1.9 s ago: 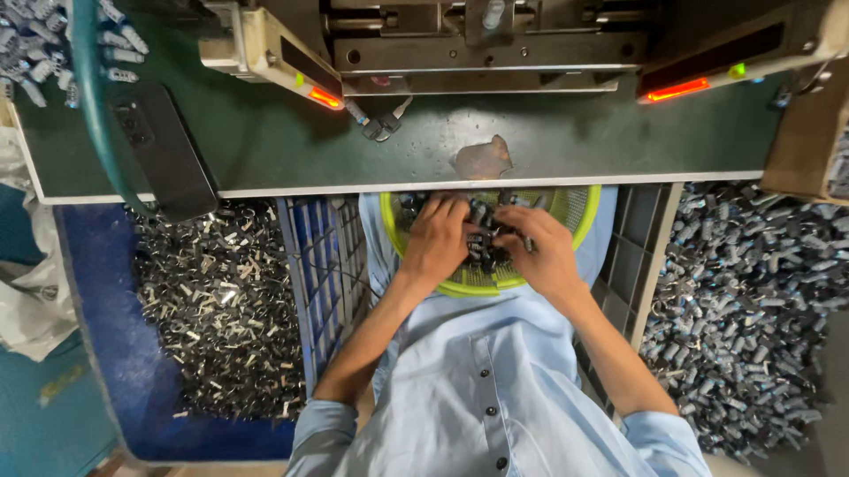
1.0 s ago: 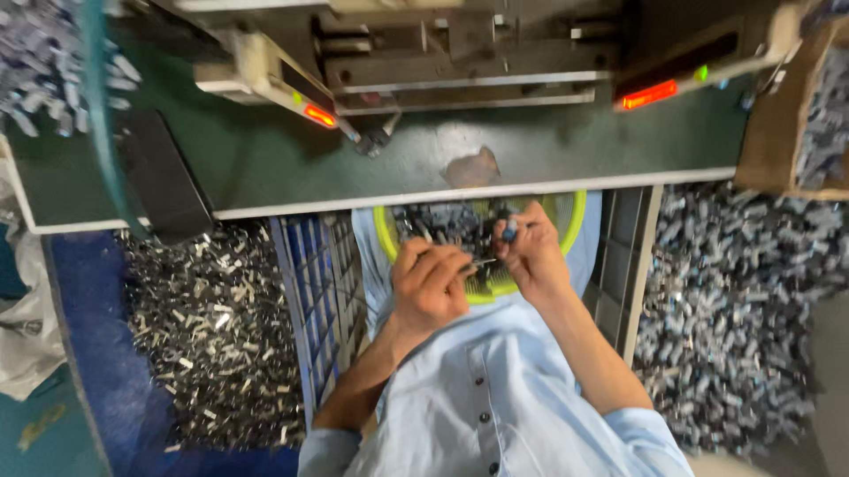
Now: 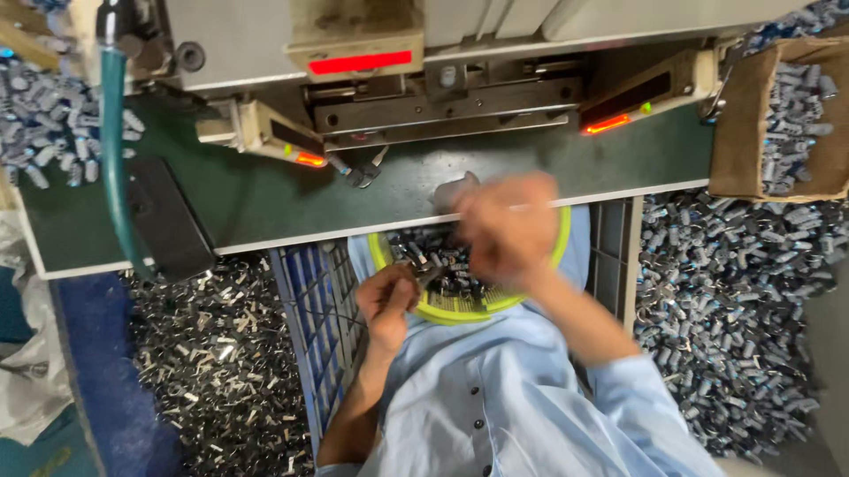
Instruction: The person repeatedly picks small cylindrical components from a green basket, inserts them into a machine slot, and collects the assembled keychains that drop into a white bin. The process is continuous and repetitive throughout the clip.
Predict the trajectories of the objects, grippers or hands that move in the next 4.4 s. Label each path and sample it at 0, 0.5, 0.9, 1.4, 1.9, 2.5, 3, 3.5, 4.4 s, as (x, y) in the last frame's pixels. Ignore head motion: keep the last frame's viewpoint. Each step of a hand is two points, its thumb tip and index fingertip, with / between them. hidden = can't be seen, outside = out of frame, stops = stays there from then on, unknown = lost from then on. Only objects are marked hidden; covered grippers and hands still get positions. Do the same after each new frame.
grey cylinder with blue cap: hidden (453, 269) (450, 262) (455, 61) (451, 69) hidden hidden hidden hidden
grey cylinder with blue cap: hidden hidden hidden hidden hidden (461, 276) (466, 272) (492, 255) hidden
bunch of black metal clips: (424, 277) (422, 279) (433, 279) hidden hidden (440, 283) (440, 280) (419, 313) hidden
left hand: (407, 281)/(413, 294) (433, 280)/(428, 271) (411, 299)/(418, 290) (421, 301)/(428, 292) (434, 241)/(431, 227) (471, 284)/(468, 268) (471, 288)/(461, 259) (441, 315)/(440, 305) (459, 222)/(463, 209)
right hand: (464, 215)/(468, 223) (455, 276)/(460, 260) (449, 266)/(463, 250) (478, 81)/(466, 77) (483, 237)/(475, 237) (485, 276)/(486, 265) (477, 283)/(486, 268) (487, 256)/(504, 246) (496, 80)/(475, 68)

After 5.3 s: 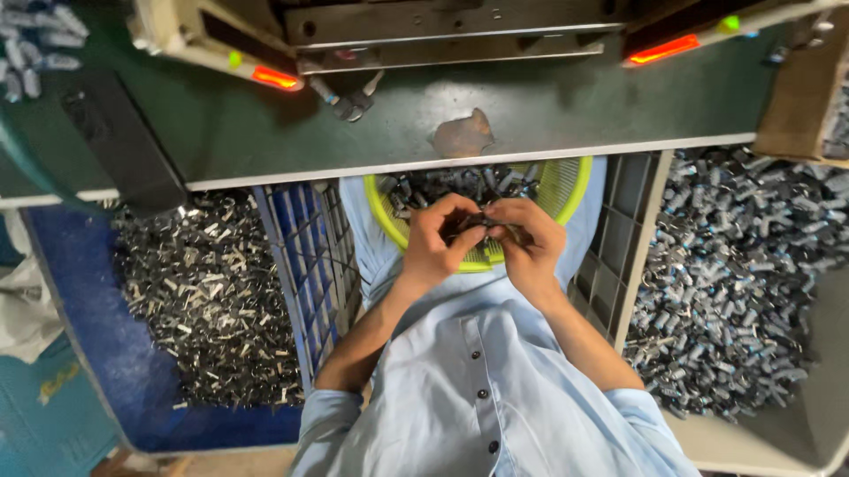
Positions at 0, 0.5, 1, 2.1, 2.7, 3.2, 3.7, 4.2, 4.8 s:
grey cylinder with blue cap: (480, 220) (521, 205) (512, 192) hidden hidden hidden hidden hidden hidden
grey cylinder with blue cap: hidden hidden hidden (466, 220) (465, 234) (524, 199) (472, 4) outside outside
bunch of black metal clips: (454, 228) (421, 271) (403, 247) (434, 237) (301, 309) (200, 362) hidden hidden hidden
left hand: (481, 230)/(473, 218) (447, 276)/(444, 260) (409, 222)/(408, 218) (457, 237)/(444, 216) (429, 283)/(442, 257) (213, 327)/(224, 326) (437, 240)/(440, 228) (507, 168)/(507, 145) (503, 177)/(504, 166)
right hand: (494, 228)/(496, 216) (504, 215)/(523, 194) (510, 193)/(528, 178) (484, 223)/(490, 216) (462, 232)/(478, 219) (498, 203)/(512, 169) (503, 32)/outside (482, 3)/outside (539, 204)/(542, 198)

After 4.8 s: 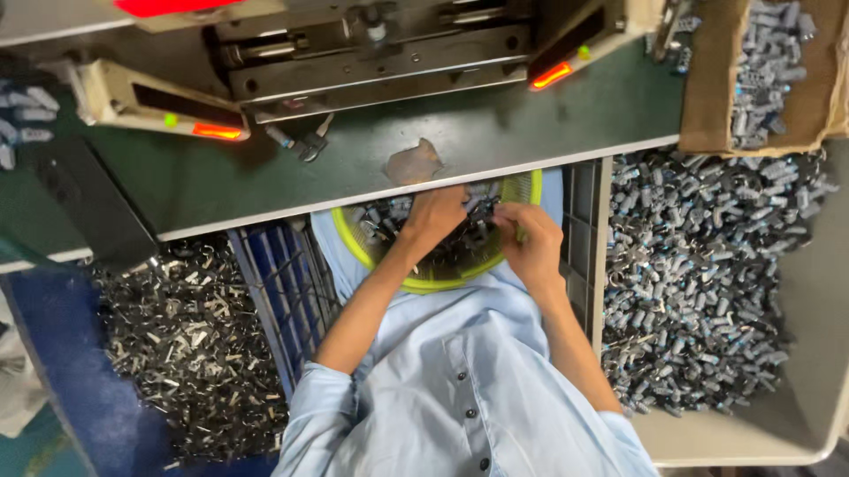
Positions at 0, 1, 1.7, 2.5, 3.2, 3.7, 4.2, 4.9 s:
grey cylinder with blue cap: hidden (461, 227) (403, 9) (399, 20) hidden hidden hidden hidden
grey cylinder with blue cap: hidden hidden hidden (413, 233) (437, 224) (413, 147) (376, 26) hidden
left hand: (469, 199)/(468, 188) (441, 239)/(437, 232) (381, 251)/(400, 259) (410, 249)/(397, 227) (387, 285)/(388, 273) (409, 252)/(405, 234) (442, 201)/(456, 189) (445, 255)/(440, 248)
right hand: (501, 220)/(502, 214) (468, 227)/(481, 224) (410, 8)/(395, 2) (436, 243)/(430, 232) (441, 211)/(453, 213) (411, 32)/(395, 27) (408, 48)/(377, 14) (470, 248)/(474, 239)

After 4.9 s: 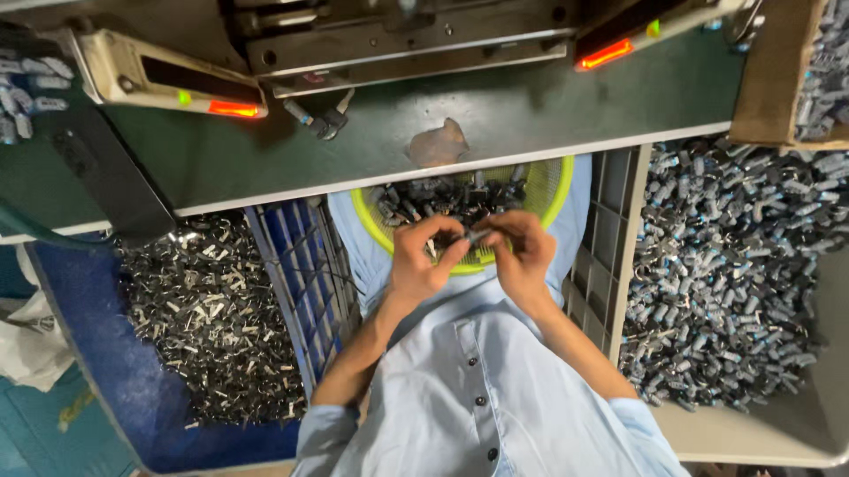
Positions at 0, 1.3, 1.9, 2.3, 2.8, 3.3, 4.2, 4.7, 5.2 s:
grey cylinder with blue cap: hidden hidden (494, 209) (446, 223) (479, 82) outside hidden hidden hidden
grey cylinder with blue cap: hidden hidden hidden hidden hidden hidden hidden (459, 185) (508, 139)
left hand: (466, 240)/(461, 233) (452, 204)/(449, 197) (479, 211)/(487, 198) (437, 228)/(433, 225) (426, 222)/(432, 221) (433, 229)/(439, 240) (435, 234)/(426, 224) (433, 211)/(426, 201) (354, 255)/(370, 248)
right hand: (491, 233)/(496, 224) (484, 59)/(449, 36) (504, 221)/(503, 205) (449, 229)/(459, 215) (482, 82)/(508, 77) outside (453, 224)/(448, 213) (456, 191)/(459, 179) (496, 147)/(516, 143)

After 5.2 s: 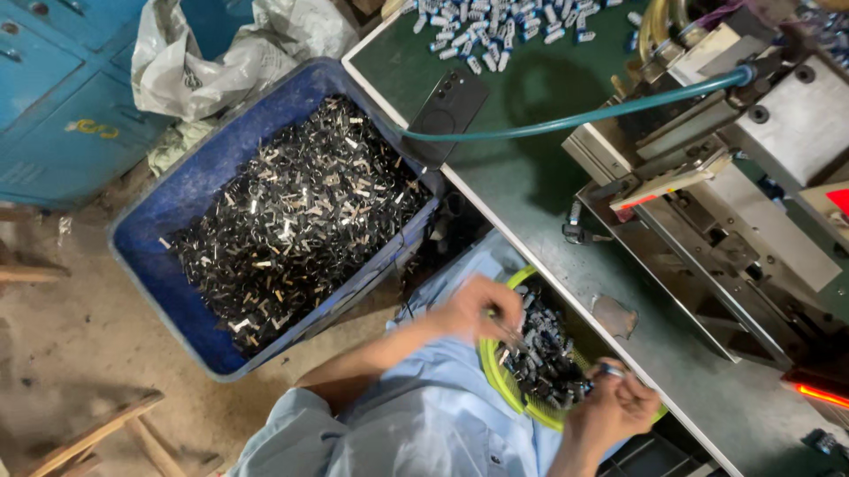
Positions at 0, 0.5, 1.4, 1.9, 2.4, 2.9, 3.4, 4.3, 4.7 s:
grey cylinder with blue cap: (610, 370) (773, 266) (698, 273) hidden hidden hidden hidden hidden hidden
grey cylinder with blue cap: hidden hidden (532, 358) (548, 376) (597, 377) (716, 271) (710, 275) hidden hidden
grey cylinder with blue cap: hidden hidden hidden hidden hidden hidden (552, 371) (701, 308) (720, 273)
left hand: (493, 321)/(501, 328) (511, 373)/(525, 354) (539, 372)/(548, 359) (547, 371)/(558, 350) (543, 360)/(552, 355) (525, 352)/(520, 363) (549, 370)/(551, 353) (514, 356)/(515, 349) (511, 327)/(527, 320)
right hand: (610, 368)/(625, 381) (765, 285)/(776, 273) (532, 379)/(554, 370) (556, 385)/(559, 378) (593, 374)/(627, 388) (733, 291)/(732, 270) (550, 377)/(555, 377) (706, 327)/(721, 319) (729, 292)/(735, 274)

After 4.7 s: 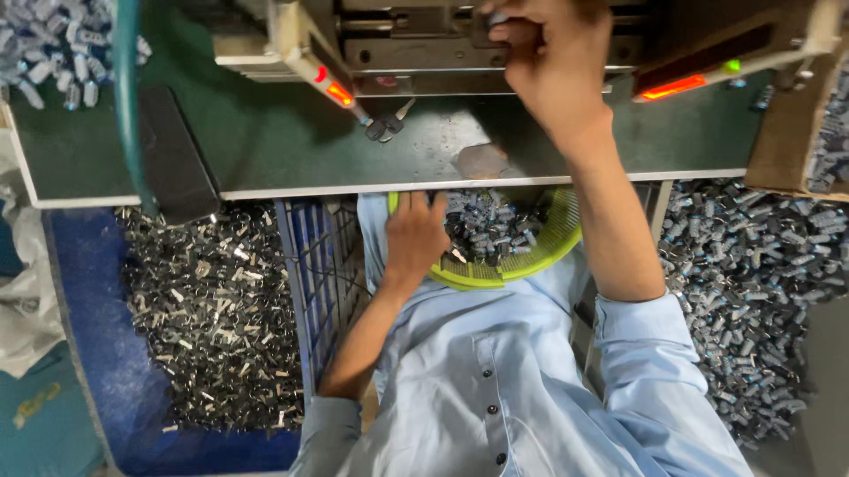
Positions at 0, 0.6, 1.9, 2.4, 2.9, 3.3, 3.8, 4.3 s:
left hand: (434, 218)/(439, 199) (442, 255)/(437, 247) unknown
right hand: (525, 24)/(505, 8) (453, 249)/(450, 244) unknown

